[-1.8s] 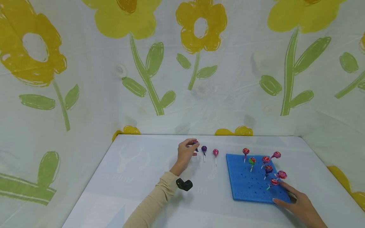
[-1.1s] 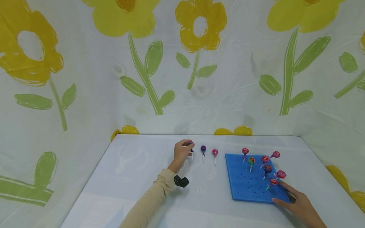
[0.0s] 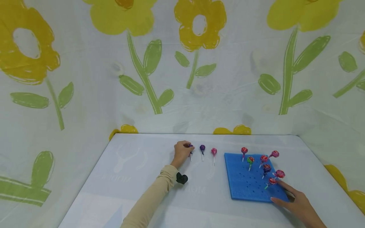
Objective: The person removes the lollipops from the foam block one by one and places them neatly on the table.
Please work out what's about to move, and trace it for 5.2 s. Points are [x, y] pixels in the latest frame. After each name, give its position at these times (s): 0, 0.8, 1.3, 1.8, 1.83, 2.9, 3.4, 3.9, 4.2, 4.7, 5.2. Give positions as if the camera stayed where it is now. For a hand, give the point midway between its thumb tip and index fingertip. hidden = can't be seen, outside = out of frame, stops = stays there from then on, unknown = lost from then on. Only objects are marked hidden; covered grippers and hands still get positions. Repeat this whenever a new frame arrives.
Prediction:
left hand: [192, 146] [192, 147] [192, 146] [193, 143] [193, 143] [215, 146] [223, 150] [230, 152] [233, 152] [241, 156] [248, 159]

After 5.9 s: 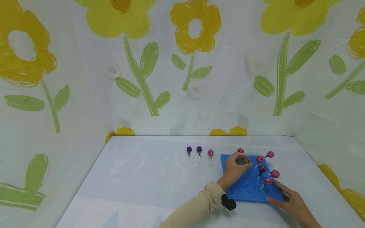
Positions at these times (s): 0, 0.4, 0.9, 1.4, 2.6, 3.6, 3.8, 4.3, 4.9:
green lollipop: [247, 161] [247, 161] [246, 157] [241, 158] [228, 157] [214, 155] [213, 155] [207, 155] [196, 154]
left hand: [249, 161] [250, 160] [249, 157] [243, 157] [229, 156] [216, 154] [214, 154] [209, 153] [198, 152]

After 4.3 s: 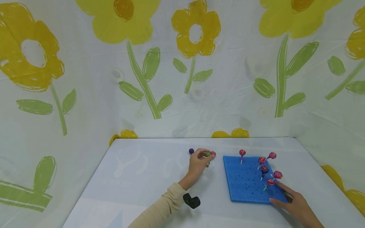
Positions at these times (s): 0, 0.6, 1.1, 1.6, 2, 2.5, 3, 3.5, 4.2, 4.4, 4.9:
green lollipop: [209, 156] [198, 155] [191, 152] [184, 151] stops
left hand: [211, 154] [200, 154] [193, 152] [186, 151] [183, 151] [183, 151] [183, 150] [183, 150] [183, 147] [186, 145] [194, 144]

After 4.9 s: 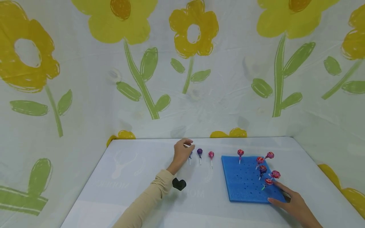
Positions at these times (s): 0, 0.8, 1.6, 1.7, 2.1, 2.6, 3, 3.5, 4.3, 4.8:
red-pink lollipop: [240, 154] [240, 154] [240, 154] [240, 154] [240, 154] [240, 154] [241, 154] [240, 153] [228, 146] [223, 144]
left hand: [193, 144] [209, 146] [222, 148] [225, 149] [230, 149] [240, 152] [243, 153] [241, 151] [229, 144] [224, 142]

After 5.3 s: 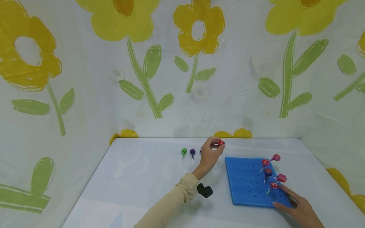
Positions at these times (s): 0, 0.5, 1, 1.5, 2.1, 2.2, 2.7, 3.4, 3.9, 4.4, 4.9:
red-pink lollipop: [221, 144] [215, 144] [208, 144] [203, 145] [196, 145] [195, 145] [189, 145] [180, 146] [173, 148] stops
left hand: [223, 143] [216, 142] [210, 142] [204, 143] [197, 143] [196, 143] [190, 144] [181, 144] [174, 146] [173, 149] [174, 150]

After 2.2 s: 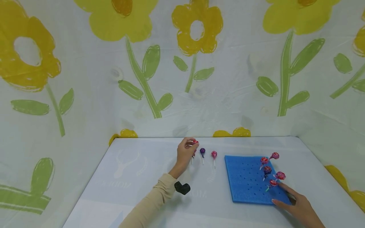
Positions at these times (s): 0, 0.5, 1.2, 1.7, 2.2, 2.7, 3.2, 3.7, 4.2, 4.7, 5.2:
red-pink lollipop: [195, 144] [188, 144] [180, 145] [173, 147] [172, 149] [173, 150] stops
left hand: [196, 142] [190, 143] [180, 144] [173, 146] [173, 148] [174, 150] [174, 149] [174, 149] [174, 146] [183, 146] [189, 145]

